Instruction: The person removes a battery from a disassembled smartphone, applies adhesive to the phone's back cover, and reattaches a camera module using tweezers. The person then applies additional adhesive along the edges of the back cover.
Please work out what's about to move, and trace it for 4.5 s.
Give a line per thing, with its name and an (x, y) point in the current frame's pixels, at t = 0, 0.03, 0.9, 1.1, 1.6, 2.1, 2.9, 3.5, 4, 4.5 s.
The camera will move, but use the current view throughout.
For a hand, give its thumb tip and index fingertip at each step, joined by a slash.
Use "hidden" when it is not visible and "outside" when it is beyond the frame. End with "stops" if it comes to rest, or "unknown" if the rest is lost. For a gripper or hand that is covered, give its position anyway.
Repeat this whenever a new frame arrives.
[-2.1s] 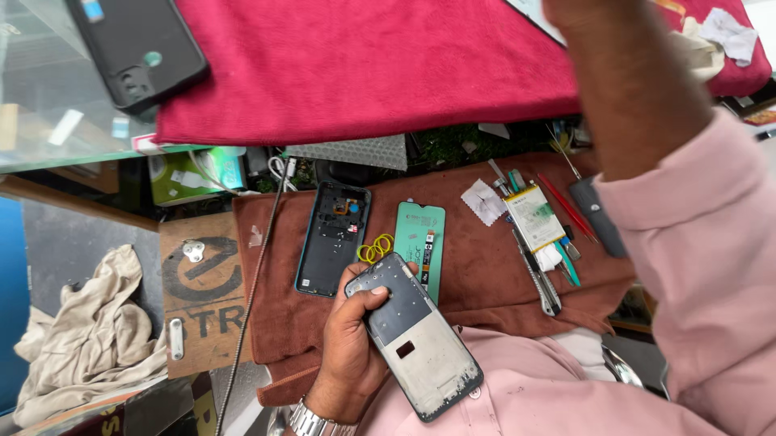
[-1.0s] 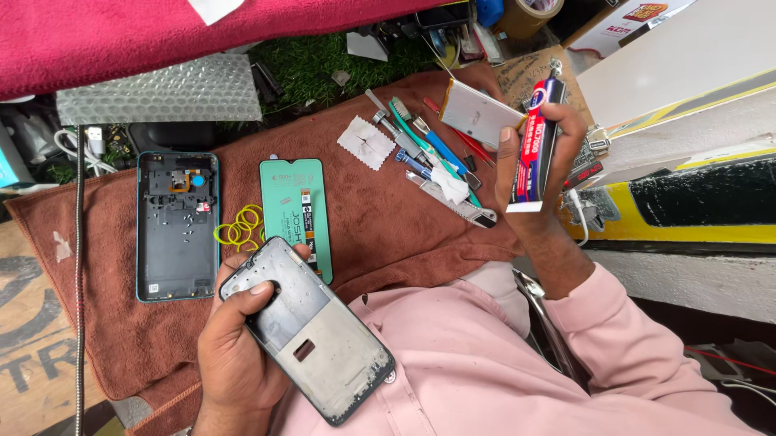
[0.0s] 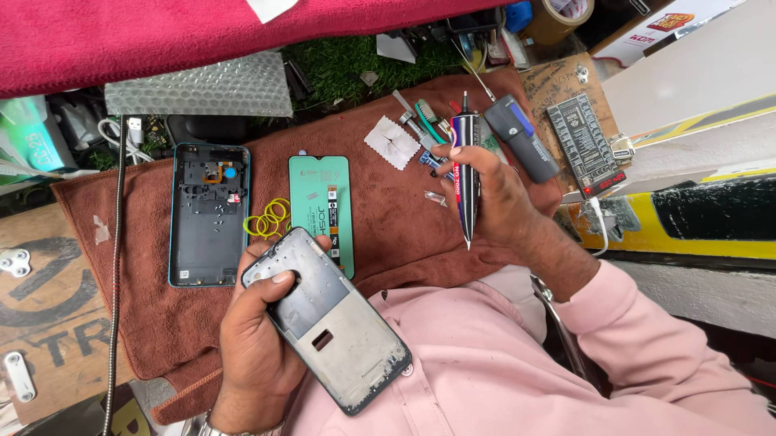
smartphone chassis with circuit board: (326, 321) (327, 321) (308, 312) (304, 310) (297, 304) (297, 303) (255, 339) (332, 318) (339, 327) (345, 327)
red and black glue tube: (467, 173) (464, 174) (406, 190) (415, 188) (432, 116) (370, 97) (355, 102) stops
left hand: (286, 277)/(279, 246) (286, 277)/(279, 246) (265, 269)/(260, 241) (261, 269)/(258, 243) (254, 265)/(252, 243) (255, 264)/(251, 244) (197, 260)/(286, 221) (263, 244)/(338, 199) (289, 256)/(345, 214) (301, 254)/(349, 216)
right hand: (441, 186)/(456, 157) (441, 187)/(452, 159) (411, 202)/(393, 184) (438, 194)/(399, 186) (413, 142)/(469, 101) (358, 115)/(370, 76) (397, 211)/(391, 197) (389, 227)/(387, 211) (349, 250)/(346, 244) (353, 252)/(353, 241)

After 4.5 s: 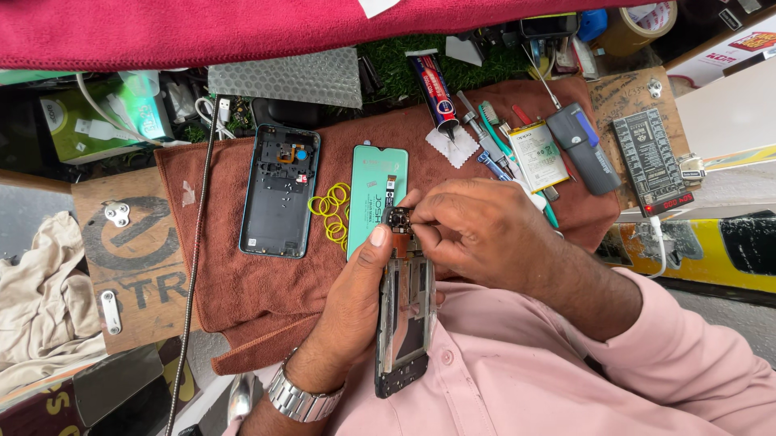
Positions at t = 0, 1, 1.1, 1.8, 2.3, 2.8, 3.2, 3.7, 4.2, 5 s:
smartphone chassis with circuit board: (404, 303) (396, 293) (378, 288) (369, 299) (394, 315) (400, 323) (405, 326) (402, 321) stops
tiny camera module: hidden (444, 201) (465, 185) (461, 188) stops
tiny black phone part: (455, 192) (455, 192) (455, 192) (453, 201) (468, 220) (440, 242) (425, 236) hidden hidden hidden
left hand: (376, 227)/(415, 200) (358, 216)/(408, 198) (338, 211)/(390, 191) (316, 219)/(382, 182) (339, 247)/(414, 206) (353, 252)/(405, 251) (367, 258)/(420, 255) (362, 249)/(418, 245) (376, 249)/(427, 250) (401, 275)/(402, 225)
right hand: (421, 232)/(423, 221) (454, 213)/(456, 207) (468, 197)/(471, 193) (457, 209)/(454, 195) (482, 223)/(477, 209) (459, 245)/(447, 230) (439, 248)/(431, 232) (461, 235)/(445, 231) (452, 263)/(449, 243) (444, 271)/(428, 237)

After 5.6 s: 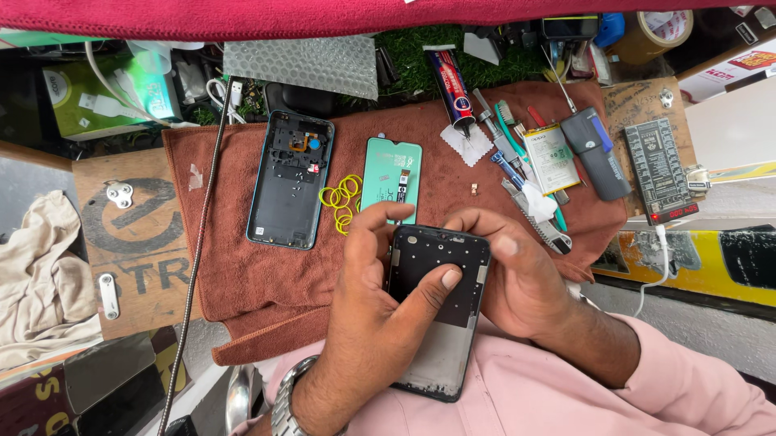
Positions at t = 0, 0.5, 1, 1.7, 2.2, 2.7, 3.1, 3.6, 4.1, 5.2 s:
smartphone chassis with circuit board: (436, 311) (419, 310) (417, 316) (420, 319) (423, 323) (414, 310) (380, 323) (351, 317) (249, 299) (310, 297)
tiny black phone part: hidden hidden hidden hidden hidden hidden hidden hidden (291, 172) (398, 199)
left hand: (451, 276)/(411, 212) (433, 260)/(430, 235) (431, 259)/(420, 243) (435, 263)/(422, 245) (410, 282)/(415, 244) (397, 245)/(411, 236) (385, 230)/(410, 238) (348, 221)/(408, 232) (254, 212)/(289, 180) (317, 223)/(366, 212)
right hand: (503, 236)/(449, 235) (467, 243)/(451, 224) (433, 252)/(424, 231) (442, 255)/(441, 235) (427, 243)/(433, 235) (454, 219)/(436, 200) (435, 254)/(411, 233) (440, 225)/(432, 212) (456, 182)/(450, 170) (411, 205)/(401, 189)

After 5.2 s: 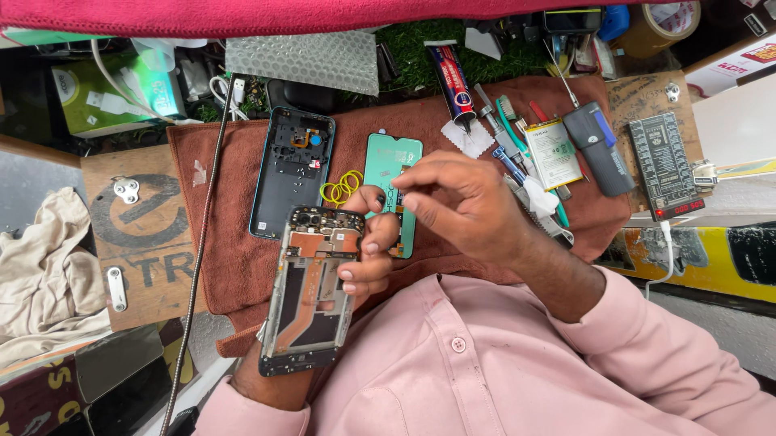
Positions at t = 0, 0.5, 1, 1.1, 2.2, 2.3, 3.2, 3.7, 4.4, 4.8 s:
smartphone chassis with circuit board: (312, 291) (326, 292) (297, 276) (299, 280) (401, 274) (406, 277) (371, 256) (368, 257) (382, 262) (386, 265)
red tweezers: (538, 111) (538, 111) (538, 111) (538, 111) (538, 111) (538, 111) (538, 111) (538, 111) (544, 104) (565, 54)
tiny black phone part: (399, 194) (418, 208) (463, 204) (463, 204) (454, 214) (437, 226) hidden hidden hidden hidden
left hand: (318, 217)/(367, 207) (314, 213)/(368, 212) (225, 190)/(298, 203) (207, 197)/(291, 204) (397, 227)/(367, 174) (408, 237)/(393, 191) (368, 213)/(376, 206) (364, 214)/(372, 210) (381, 223)/(386, 217) (389, 223)/(397, 217)
right hand: (412, 200)/(403, 183) (427, 215)/(422, 205) (457, 169)/(452, 159) (468, 163)/(458, 152) (456, 224)/(463, 212) (442, 233)/(452, 222) (406, 174)/(391, 163) (377, 83)/(361, 43) (548, 103)/(557, 99) (554, 65)/(554, 60)

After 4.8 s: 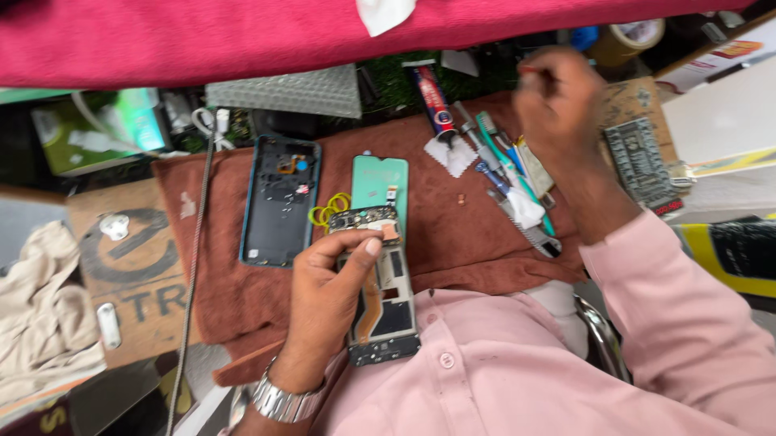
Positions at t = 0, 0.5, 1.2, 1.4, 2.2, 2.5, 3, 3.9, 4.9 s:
smartphone chassis with circuit board: (376, 286) (380, 286) (386, 291) (386, 290) (394, 300) (393, 304) (392, 307) (393, 313) (396, 312)
red tweezers: (533, 73) (478, 221) (493, 255) (486, 254) (493, 243) (482, 245) (474, 247) (473, 254) (511, 255)
tiny black phone part: hidden hidden (402, 251) (403, 248) (392, 226) (388, 227) (385, 232) hidden hidden
left hand: (376, 244)/(384, 238) (385, 251)/(388, 245) (395, 260)/(395, 252) (396, 261)/(396, 254) (391, 267)/(373, 208) (394, 269)/(377, 212) (396, 268)/(380, 219) (395, 259)/(384, 226) (399, 263)/(387, 237)
right hand: (525, 82)/(524, 77) (449, 232)/(445, 222) (456, 260)/(458, 241) (450, 259)/(452, 243) (448, 244)/(452, 225) (434, 246)/(436, 230) (427, 252)/(430, 235) (420, 265)/(424, 244) (454, 265)/(458, 243)

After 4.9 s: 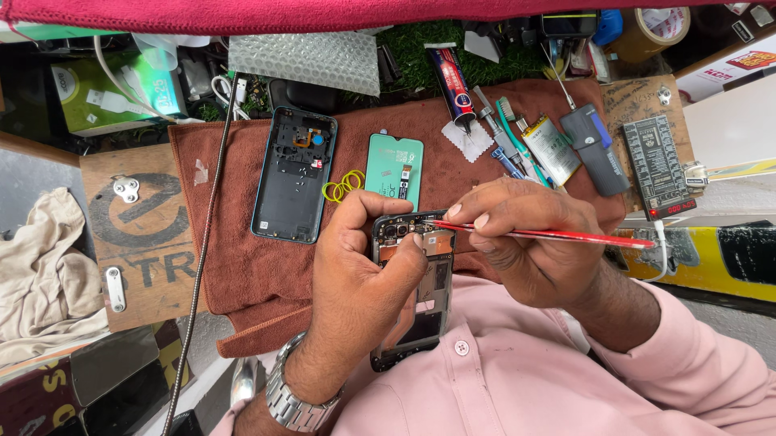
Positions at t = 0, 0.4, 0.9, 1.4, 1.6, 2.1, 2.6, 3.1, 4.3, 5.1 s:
smartphone chassis with circuit board: (412, 289) (411, 289) (410, 289) (412, 290) (412, 290) (337, 298) (352, 305) (371, 312) (383, 267) (400, 265)
red tweezers: (541, 234) (537, 239) (533, 253) (519, 261) (526, 263) (562, 219) (555, 213) (511, 263) (546, 123) (532, 142)
left hand: (419, 240)/(407, 213) (416, 238)/(405, 213) (416, 237)/(405, 213) (417, 236)/(405, 212) (416, 235)/(406, 210) (324, 197)/(389, 187) (328, 206)/(419, 202) (381, 216)/(424, 219) (348, 196)/(366, 188) (401, 228)/(394, 201)
right hand: (477, 242)/(484, 221) (473, 246)/(480, 223) (468, 249)/(478, 231) (460, 255)/(470, 237) (468, 256)/(478, 237) (514, 222)/(530, 199) (507, 217)/(524, 199) (465, 265)/(465, 254) (518, 171)/(529, 130) (480, 196)/(484, 185)

